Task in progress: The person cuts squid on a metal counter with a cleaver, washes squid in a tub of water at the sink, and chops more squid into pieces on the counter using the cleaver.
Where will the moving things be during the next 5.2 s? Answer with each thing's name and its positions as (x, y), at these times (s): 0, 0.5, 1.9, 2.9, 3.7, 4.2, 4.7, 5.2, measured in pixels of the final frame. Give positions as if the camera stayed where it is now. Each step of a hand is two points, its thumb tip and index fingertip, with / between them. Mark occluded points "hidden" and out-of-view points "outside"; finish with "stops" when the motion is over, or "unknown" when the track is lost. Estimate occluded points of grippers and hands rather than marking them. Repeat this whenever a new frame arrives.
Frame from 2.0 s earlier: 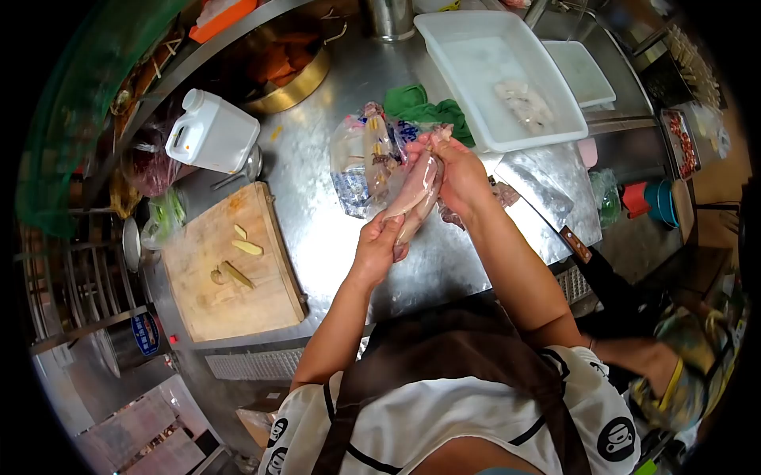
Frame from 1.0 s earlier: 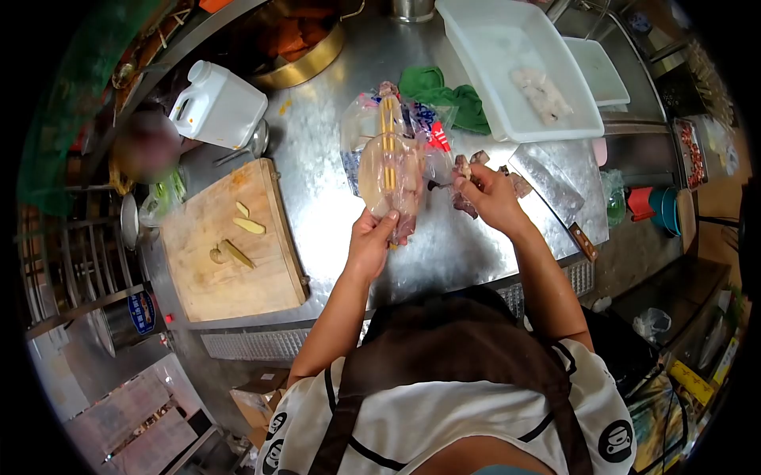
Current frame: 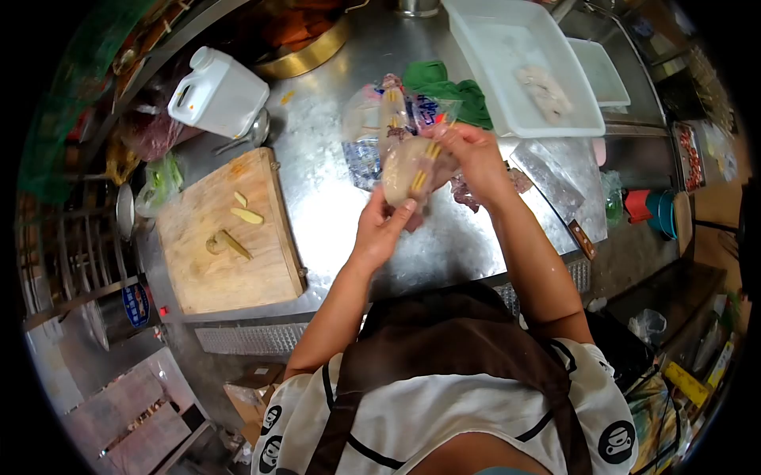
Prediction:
raw squid body: (411, 172) (439, 198) (413, 218) (503, 206) (578, 197) (634, 156) (650, 125) (636, 109)
bamboo skewer: (433, 157) (447, 148) (556, 105) (595, 234) hidden hidden hidden (584, 77)
bamboo skewer: (427, 154) (434, 149) (410, 213) (585, 182) hidden hidden hidden (583, 74)
left hand: (412, 203)/(404, 180) (433, 161)/(437, 153) (425, 180)/(429, 186) (508, 189)/(503, 197) (583, 157)/(572, 155) (635, 139)/(625, 128) (647, 116)/(641, 112) (634, 102)/(627, 103)
right hand: (433, 128)/(422, 137) (444, 159)/(443, 157) (619, 89)/(606, 86) (642, 175)/(630, 173) (665, 205)/(674, 213) (651, 129)/(649, 121) (598, 98)/(592, 97) (597, 77)/(591, 76)

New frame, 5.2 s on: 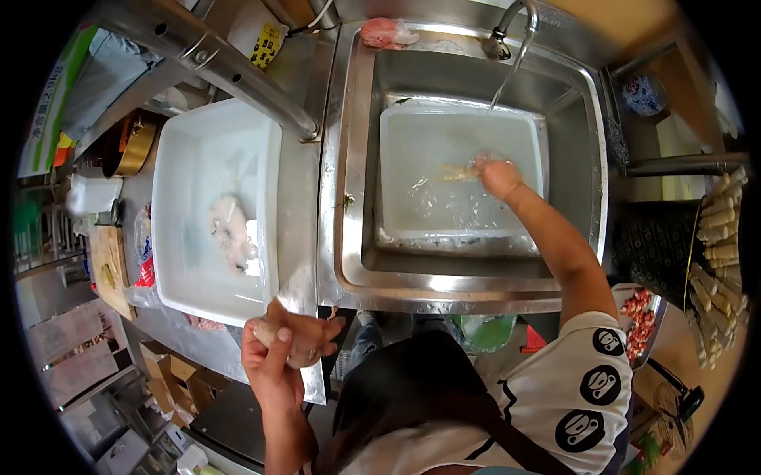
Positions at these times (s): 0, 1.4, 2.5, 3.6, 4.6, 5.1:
raw squid body: (301, 336) (386, 310) (444, 169) (464, 170) (458, 165) (452, 163)
bamboo skewer: (459, 176) (515, 354) hidden hidden hidden hidden
bamboo skewer: (459, 170) (502, 352) hidden hidden hidden hidden
left hand: (282, 329)/(271, 322) (373, 293)/(382, 260) (453, 183)/(447, 174) (458, 169)/(464, 161) (462, 157)/(459, 157) (456, 162)/(451, 148)
right hand: (484, 178)/(480, 173) (517, 370)/(533, 362) (438, 180)/(434, 170) (464, 149)/(452, 154) (473, 149)/(470, 146) (486, 141)/(482, 139)

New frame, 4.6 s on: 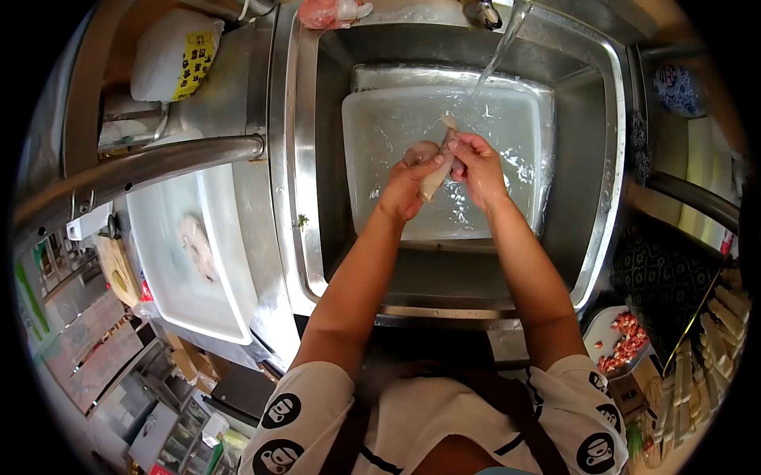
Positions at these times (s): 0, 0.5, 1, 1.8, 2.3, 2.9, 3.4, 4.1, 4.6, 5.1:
raw squid body: (434, 164) (422, 167) (400, 159) (445, 166) (435, 160) (448, 156) (434, 175) (430, 157) (441, 166) (417, 176)
left hand: (438, 157)/(436, 152) (426, 169)/(423, 146) (420, 169)/(413, 146) (437, 194)/(436, 194) (426, 158)/(435, 151) (433, 169)/(452, 158) (420, 162)/(439, 161) (423, 175)/(442, 170) (445, 180)/(461, 172) (411, 159)/(430, 151)
right hand: (452, 144)/(450, 137) (470, 133)/(465, 130) (427, 170)/(424, 157) (439, 170)/(450, 158) (430, 156)/(429, 138) (453, 147)/(450, 131) (428, 183)/(420, 172) (437, 145)/(425, 141) (442, 159)/(433, 150) (410, 185)/(405, 169)

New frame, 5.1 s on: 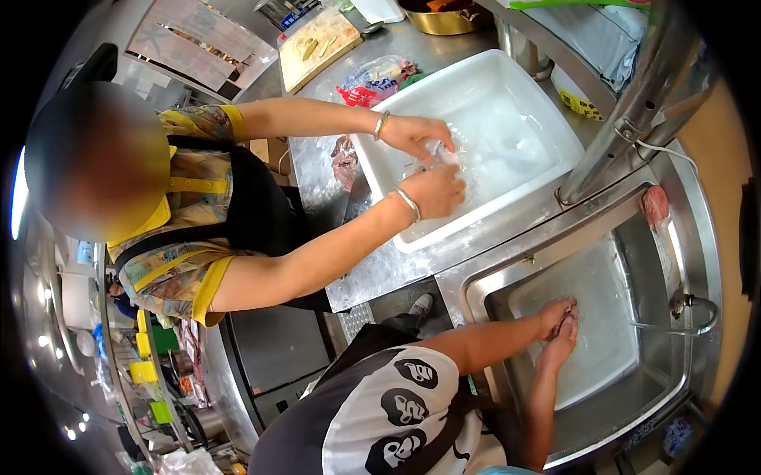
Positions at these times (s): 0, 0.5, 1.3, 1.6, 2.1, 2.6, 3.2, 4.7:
raw squid body: (567, 316) (573, 327) (582, 313) (586, 329) (589, 324) (587, 328) (481, 337) (192, 322)
left hand: (573, 304)/(580, 313) (577, 310)/(582, 316) (586, 319)/(587, 312) (582, 327)/(579, 324) (593, 324)/(596, 323) (589, 335)/(602, 320) (487, 347)/(482, 350) (194, 327)/(191, 315)
right hand: (569, 319)/(572, 308) (578, 323)/(583, 316) (606, 330)/(608, 326) (669, 314)/(684, 317) (675, 312)/(682, 313) (596, 332)/(597, 323) (527, 361)/(540, 354) (226, 330)/(230, 326)

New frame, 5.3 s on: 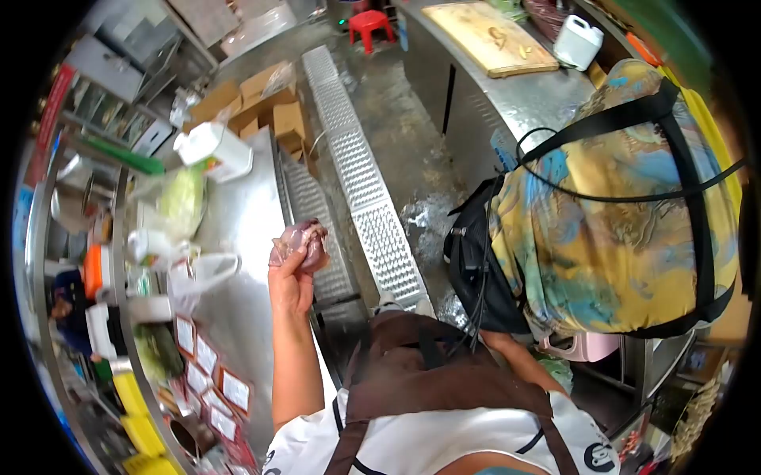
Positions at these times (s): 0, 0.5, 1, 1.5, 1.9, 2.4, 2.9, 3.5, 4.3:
raw squid body: (302, 246) (402, 131) (506, 128) (544, 104) (569, 108) (566, 116) (567, 119) (554, 108) (559, 126)
cleaver with wooden handle: (600, 229) (600, 229) (600, 229) (600, 229) (600, 229) (600, 229) (593, 235) (585, 207) (558, 134)
printed plastic bag of skewered squid: (591, 125) (591, 125) (591, 125) (591, 125) (598, 104) (587, 110) stops
left hand: (306, 247)/(302, 225) (400, 130)/(402, 119) (505, 123)/(509, 120) (547, 108)/(548, 108) (566, 111)/(570, 115) (565, 115)/(564, 112) (555, 115)/(570, 113) (550, 126)/(560, 112) (552, 133)/(559, 131)
right hand: (473, 324)/(476, 312) (484, 404)/(488, 404) (423, 404)/(424, 407) (564, 165)/(581, 173) (584, 101)/(592, 108) (597, 249)/(616, 250) (593, 266)/(608, 261) (570, 229)/(574, 232) (566, 161)/(573, 166)

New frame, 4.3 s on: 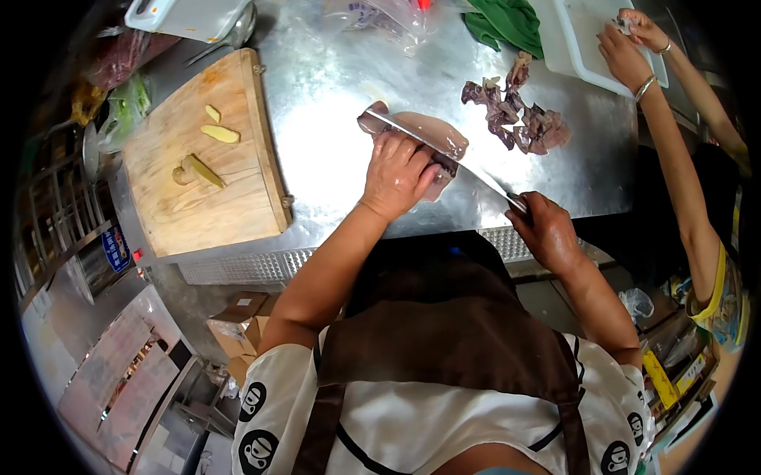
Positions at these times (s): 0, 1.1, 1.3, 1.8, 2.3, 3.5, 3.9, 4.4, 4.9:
cleaver with wooden handle: (434, 148) (431, 136) (434, 137) (422, 126) (423, 79) (437, 133) (425, 154) (424, 143) (411, 132)
left hand: (434, 169)/(432, 150) (441, 166)/(440, 149) (440, 164)/(440, 149) (446, 171)/(448, 156) (432, 169)/(433, 151) (353, 136)/(363, 115) (423, 174)/(422, 160) (419, 165)/(414, 153) (410, 155)/(407, 142)
right hand: (512, 215)/(525, 204) (498, 196)/(517, 188) (501, 198)/(520, 192) (487, 185)/(509, 181) (495, 177)/(517, 171) (496, 216)/(515, 212) (491, 230)/(509, 223) (488, 220)/(508, 216) (475, 214)/(499, 213)

